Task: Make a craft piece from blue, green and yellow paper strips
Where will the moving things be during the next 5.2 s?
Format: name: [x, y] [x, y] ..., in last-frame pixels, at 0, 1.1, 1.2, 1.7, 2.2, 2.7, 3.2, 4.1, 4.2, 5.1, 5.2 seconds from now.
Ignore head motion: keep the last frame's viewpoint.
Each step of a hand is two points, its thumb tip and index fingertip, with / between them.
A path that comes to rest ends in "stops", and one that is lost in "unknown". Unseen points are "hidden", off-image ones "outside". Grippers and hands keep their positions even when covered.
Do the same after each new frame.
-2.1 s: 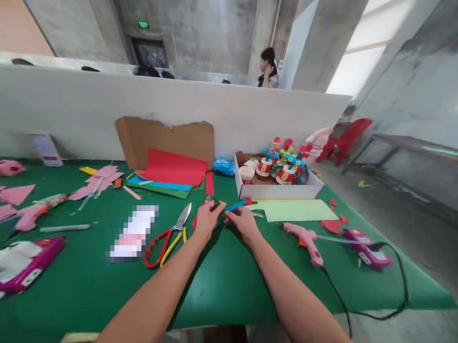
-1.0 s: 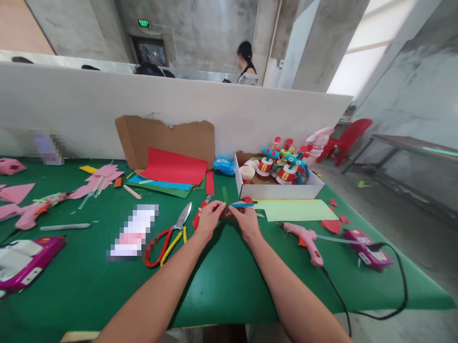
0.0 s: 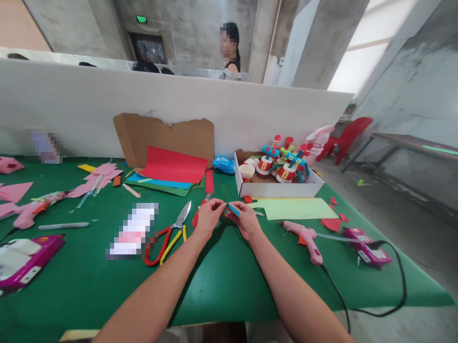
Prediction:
blue and green folded paper strips: [231, 207] [223, 204] [223, 204] [221, 203] [225, 199] [223, 200] [223, 200] [222, 199] stops

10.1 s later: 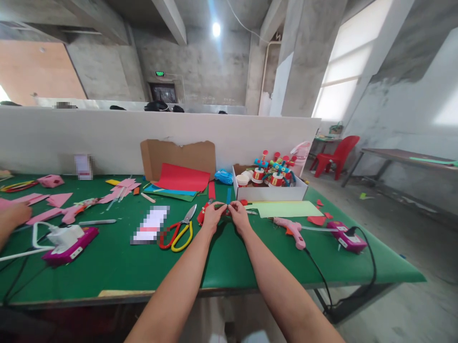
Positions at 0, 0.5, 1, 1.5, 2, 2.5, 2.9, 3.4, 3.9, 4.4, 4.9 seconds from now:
blue and green folded paper strips: [228, 199] [228, 199] [228, 200] [229, 201] [229, 200] [236, 202] [232, 202] [233, 203] [233, 203] [233, 203] [227, 208]

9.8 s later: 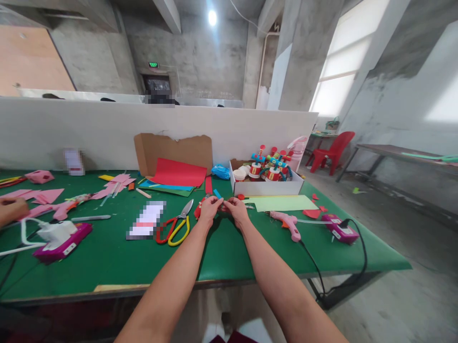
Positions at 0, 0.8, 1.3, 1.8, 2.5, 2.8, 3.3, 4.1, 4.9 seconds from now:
blue and green folded paper strips: [219, 196] [223, 196] [222, 195] [223, 195] [225, 196] [229, 196] [225, 195] [226, 197] [229, 198]
right hand: [222, 200]/[227, 203] [224, 199]/[227, 200] [225, 199]/[228, 200] [225, 198]/[226, 200] [225, 197]/[227, 200] [230, 195]/[232, 198] [226, 196]/[226, 198] stops

